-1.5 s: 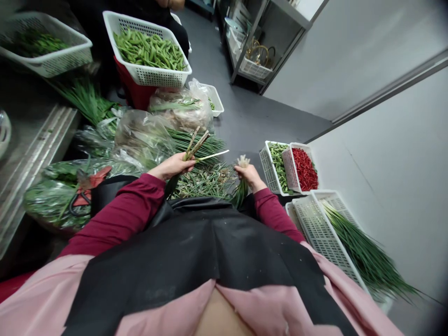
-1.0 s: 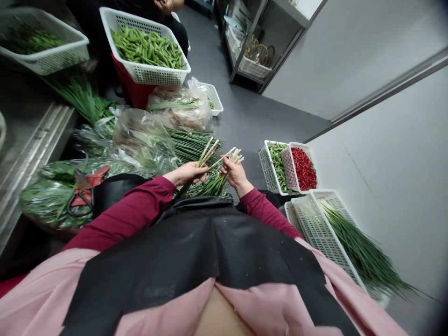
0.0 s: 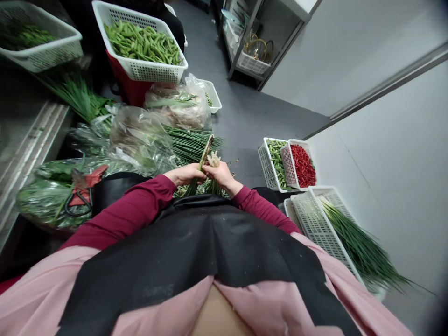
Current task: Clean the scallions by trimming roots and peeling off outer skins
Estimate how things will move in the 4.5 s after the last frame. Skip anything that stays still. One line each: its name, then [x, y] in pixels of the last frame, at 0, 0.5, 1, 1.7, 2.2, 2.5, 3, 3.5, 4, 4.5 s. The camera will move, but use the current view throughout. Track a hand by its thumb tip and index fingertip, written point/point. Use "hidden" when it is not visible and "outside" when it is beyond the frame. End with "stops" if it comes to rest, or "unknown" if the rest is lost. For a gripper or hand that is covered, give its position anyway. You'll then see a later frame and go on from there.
bunch of peeled scallions: [214, 175] [221, 175] [238, 174] [233, 179] [231, 172] [218, 176] [222, 174] [222, 176] [244, 172] hidden
small handful of scallions: [200, 166] [198, 163] [194, 159] [187, 158] [196, 165] [199, 165] [207, 168] [202, 163] [192, 160] [190, 160]
left hand: [208, 180]/[209, 174] [209, 170]/[206, 169] [203, 169]/[201, 168] [197, 166]/[193, 164] [204, 173]/[211, 167] [206, 178]/[213, 172] [211, 169]/[210, 167] [211, 172]/[205, 174] [197, 170]/[194, 171] [200, 168]/[195, 169]
right hand: [202, 166]/[205, 166] [210, 163]/[215, 166] [240, 156]/[243, 157] [223, 166]/[227, 166] [224, 155]/[225, 156] [205, 166]/[208, 166] [213, 162]/[215, 163] [213, 166]/[216, 169] [250, 152]/[253, 152] unknown

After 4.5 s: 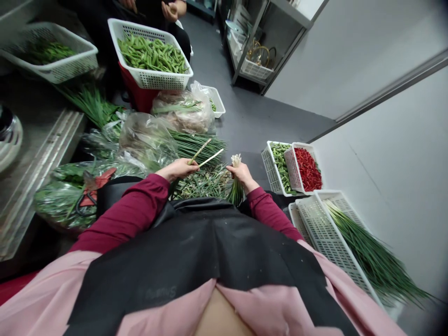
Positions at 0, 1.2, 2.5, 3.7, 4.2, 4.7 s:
bunch of peeled scallions: hidden [224, 177] [227, 175] [240, 174] [227, 179] [225, 179]
small handful of scallions: [193, 162] [211, 169] [206, 164] [202, 163] [202, 161] [205, 164]
left hand: [202, 170]/[198, 171] [214, 172]/[211, 174] [202, 168]/[201, 170] [202, 166]/[200, 168] [209, 164]/[208, 165] [217, 171]/[219, 168]

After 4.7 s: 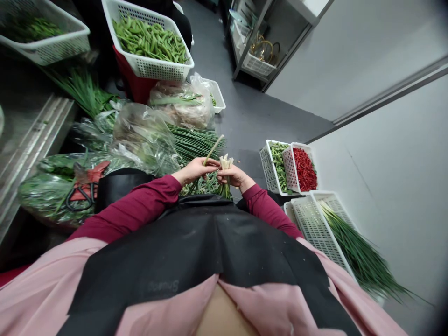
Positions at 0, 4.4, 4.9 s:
black-handled scissors: [81, 189] [123, 146] [117, 153]
left hand: [217, 169]/[219, 166] [133, 128]/[143, 142] [127, 132]/[136, 143]

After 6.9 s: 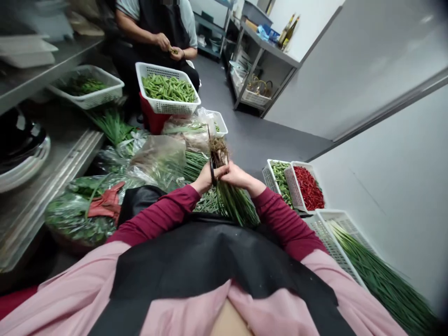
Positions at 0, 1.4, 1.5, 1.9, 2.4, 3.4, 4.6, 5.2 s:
black-handled scissors: [212, 166] [197, 189] [199, 189] [204, 192] [207, 202] [198, 206] [202, 207] hidden
large bunch of unpeeled scallions: hidden [251, 172] [253, 172] [254, 183] [246, 207] [238, 216] [235, 218] [259, 194]
left hand: [229, 165]/[226, 161] [204, 184]/[202, 188] [204, 188]/[201, 190] [209, 196]/[213, 193] [212, 207]/[208, 214] [200, 212]/[201, 211] [204, 214]/[201, 216] unknown

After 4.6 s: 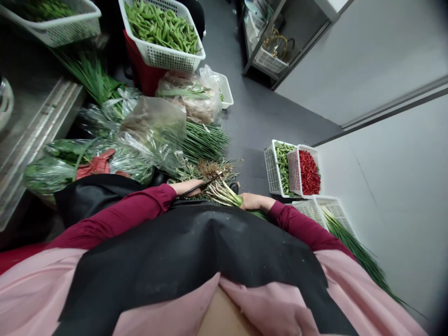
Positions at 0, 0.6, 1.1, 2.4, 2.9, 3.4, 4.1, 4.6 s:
black-handled scissors: [203, 186] hidden hidden [83, 174] stops
large bunch of unpeeled scallions: [236, 199] [264, 177] [254, 150] [203, 150] [200, 152] [199, 151] [198, 151] [202, 152]
right hand: [242, 211]/[235, 208] [256, 183]/[253, 179] [246, 149]/[246, 141] [215, 145]/[218, 147] [224, 140]/[224, 142] [242, 140]/[239, 136] [216, 140]/[217, 143] [222, 132]/[219, 137]

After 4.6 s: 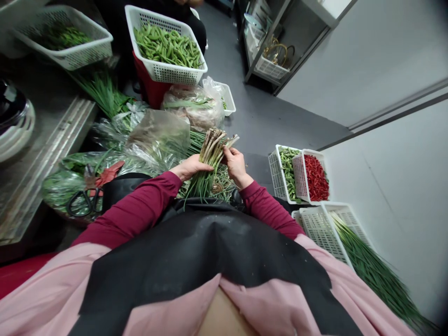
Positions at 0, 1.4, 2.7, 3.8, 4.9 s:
right hand: [226, 145]/[222, 149] [226, 173]/[229, 176] [210, 163]/[212, 165] [246, 160]/[249, 162] [215, 164]/[217, 167]

